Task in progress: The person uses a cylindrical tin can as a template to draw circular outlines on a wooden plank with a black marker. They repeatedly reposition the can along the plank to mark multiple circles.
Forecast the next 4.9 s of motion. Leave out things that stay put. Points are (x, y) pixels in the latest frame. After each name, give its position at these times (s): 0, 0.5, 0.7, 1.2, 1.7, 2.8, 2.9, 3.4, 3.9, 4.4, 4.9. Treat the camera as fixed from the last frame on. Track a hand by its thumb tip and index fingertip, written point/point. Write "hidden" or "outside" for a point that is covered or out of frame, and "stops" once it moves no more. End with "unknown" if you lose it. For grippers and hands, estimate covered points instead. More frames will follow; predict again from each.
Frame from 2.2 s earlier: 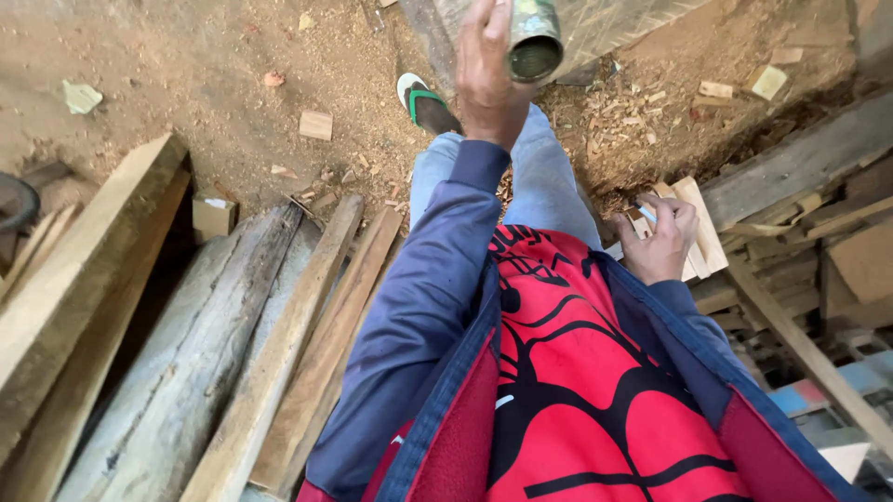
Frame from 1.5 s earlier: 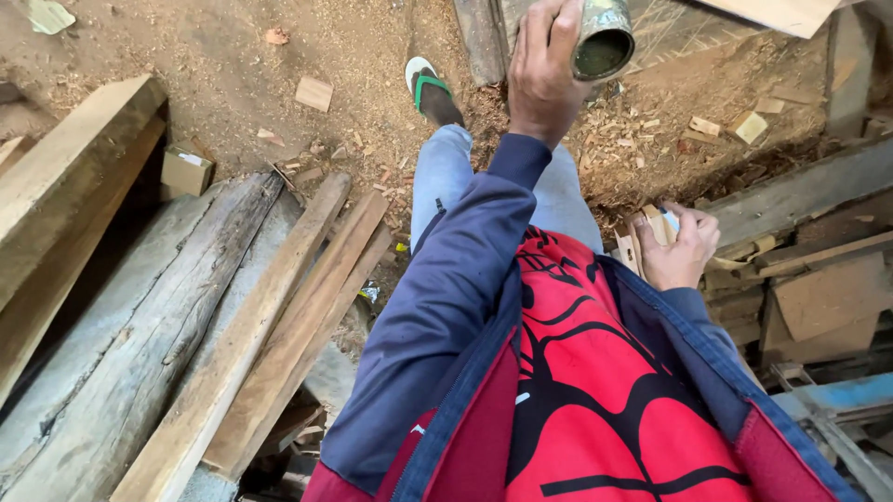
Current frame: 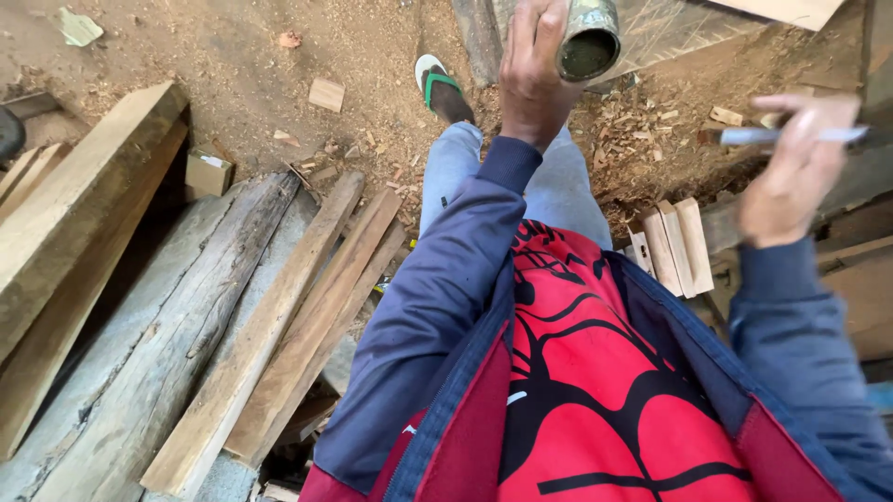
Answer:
green cylindrical tin can: (589, 38) (586, 22) (602, 19) (580, 19) (577, 19) (579, 10) (578, 14) (576, 13) (579, 8) (580, 26) (536, 148)
marker pen with black cap: (784, 135) (844, 98) (870, 82) outside (837, 172) outside outside outside outside outside (777, 87)
left hand: (577, 42)/outside (594, 47)/outside (587, 48)/outside (592, 48)/outside (589, 30)/outside (566, 19)/outside (565, 17)/outside (575, 18)/outside (566, 22)/outside (573, 51)/(552, 3) (537, 158)/(519, 131)
right hand: (815, 116)/(764, 105) outside outside outside/(884, 47) (835, 148)/(810, 155) outside outside outside unknown

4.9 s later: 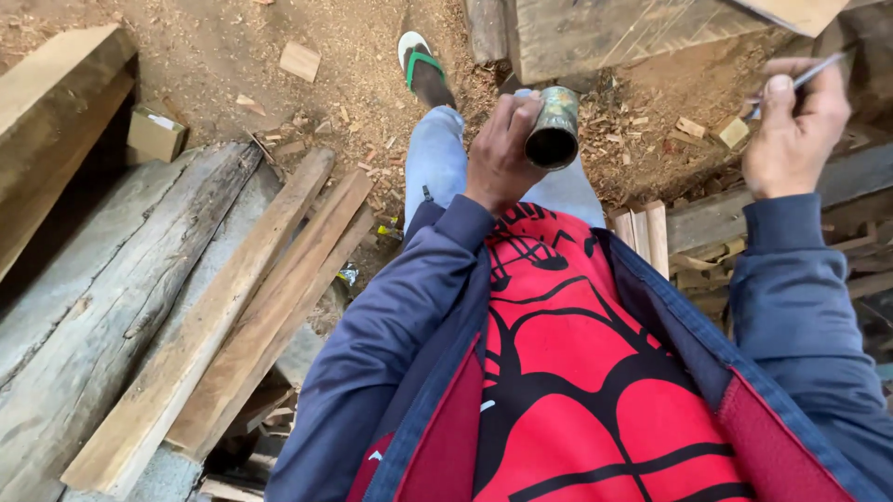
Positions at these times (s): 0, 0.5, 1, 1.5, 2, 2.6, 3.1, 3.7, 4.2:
green cylindrical tin can: (554, 127) (590, 52) (608, 11) (613, 7) outside outside outside outside outside
marker pen with black cap: (795, 84) (734, 66) (687, 30) (681, 29) (678, 24) (681, 18) (687, 15) outside outside
left hand: (551, 138)/(540, 106) (583, 52)/(567, 9) (603, 4)/outside outside outside outside outside (611, 0)/outside outside
right hand: (785, 73)/(774, 65) (695, 63)/(688, 63) (651, 31)/(645, 13) (653, 25)/(638, 14) (649, 21)/(634, 14) (648, 16)/(633, 18) (655, 13)/(636, 15) outside outside

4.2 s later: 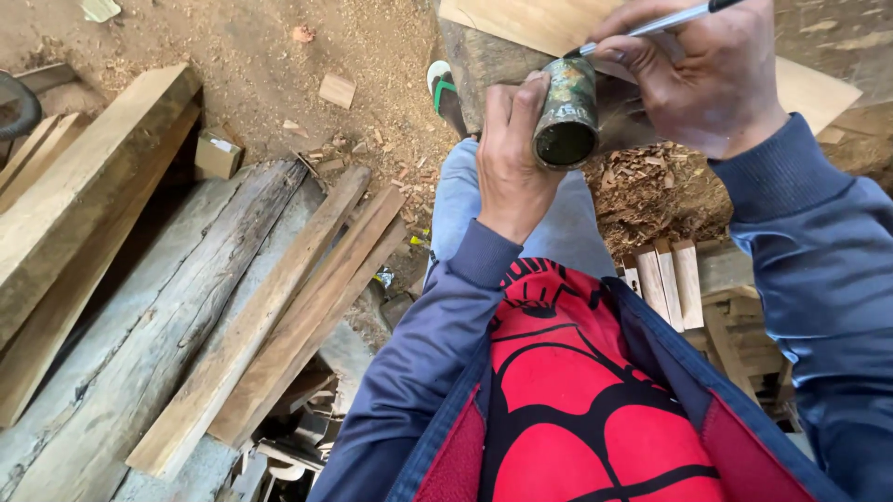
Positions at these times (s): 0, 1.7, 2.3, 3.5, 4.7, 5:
green cylindrical tin can: (567, 113) (578, 169) (607, 144) (630, 142) stops
marker pen with black cap: (653, 27) (825, 226) (684, 287) (708, 271) (707, 255) (707, 256)
left hand: (569, 127)/(545, 81) (591, 174)/(561, 140) (623, 132)/(596, 112) (624, 128)/(597, 110) (596, 138)/(593, 119) (598, 137)/(595, 119)
right hand: (599, 31)/(604, 44) (742, 222)/(806, 207) (648, 291)/(675, 275) (668, 279)/(701, 258) (664, 264)/(696, 244) (664, 265)/(695, 243)

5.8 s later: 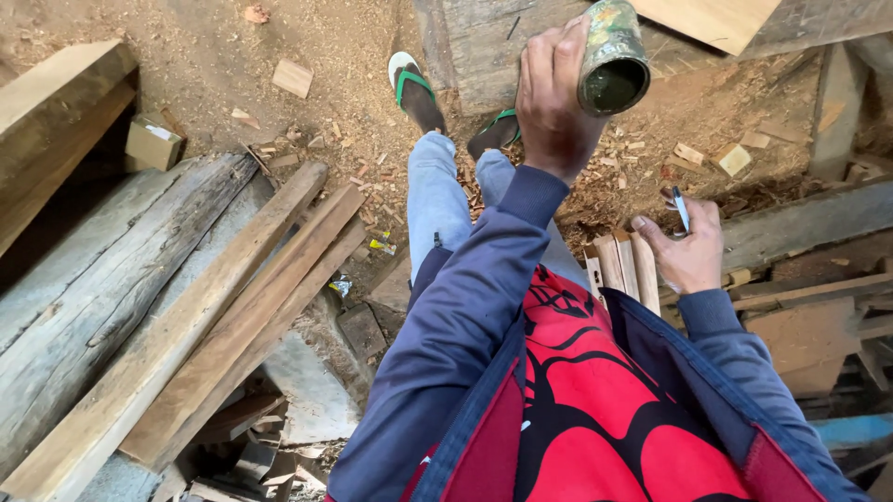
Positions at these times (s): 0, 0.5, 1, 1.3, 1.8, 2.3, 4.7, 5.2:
green cylindrical tin can: (613, 59) (580, 57) (570, 51) (577, 61) (581, 72) (575, 76) (488, 61) (521, 61)
marker pen with black cap: (679, 208) (827, 160) outside outside outside outside hidden hidden
left hand: (585, 53)/(579, 20) (605, 65)/(578, 17) (652, 50)/(604, 3) (651, 59)/(607, 8) (663, 57)/outside (662, 47)/outside (392, 274)/(345, 262) outside
right hand: (639, 222)/(669, 198) (825, 138)/(797, 131) outside outside outside outside unknown

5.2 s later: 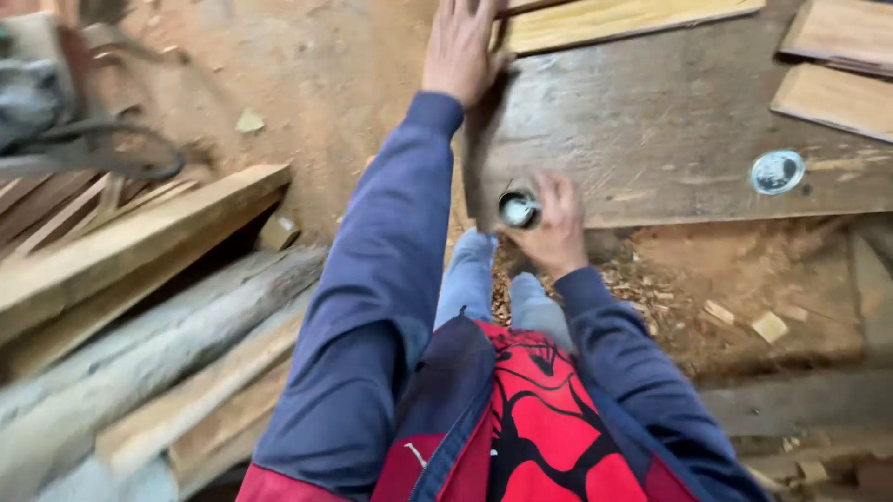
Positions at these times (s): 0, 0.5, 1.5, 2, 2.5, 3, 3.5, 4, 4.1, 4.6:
green cylindrical tin can: (519, 208) (577, 247) (504, 210) (502, 203) (513, 203) (526, 203) (525, 204) (513, 208) (510, 211) (501, 208)
marker pen with black cap: hidden hidden (557, 222) (580, 215) (602, 208) (623, 202) (627, 200) (663, 209) (655, 206) (610, 186)
reddish-brown wooden plank: (530, 4) (522, 14) (546, 165) (555, 169) (562, 173) (569, 176) (573, 173) (634, 202) (628, 200) (603, 190)
left hand: (509, 60)/(492, 10) (497, 30)/(481, 26) (515, 201)/(479, 180) (525, 197)/(486, 181) (526, 196)/(485, 184) (524, 197)/(483, 181) (525, 196)/(484, 181) (525, 197)/(484, 182) stops
right hand: (496, 226)/(533, 171) (539, 238)/(573, 209) (512, 222)/(550, 187) unknown

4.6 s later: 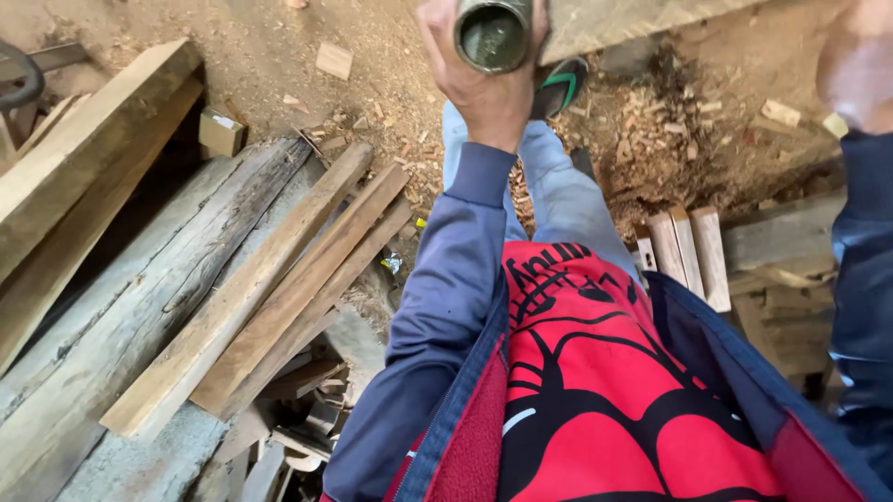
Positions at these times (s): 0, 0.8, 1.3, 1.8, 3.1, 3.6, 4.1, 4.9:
green cylindrical tin can: (493, 31) outside outside outside (646, 16) (649, 15) stops
left hand: (541, 4)/outside (516, 5)/outside (511, 6)/outside outside (691, 9)/outside (694, 5)/outside (649, 16)/outside (638, 9)/outside
right hand: (769, 3)/outside outside outside outside outside unknown

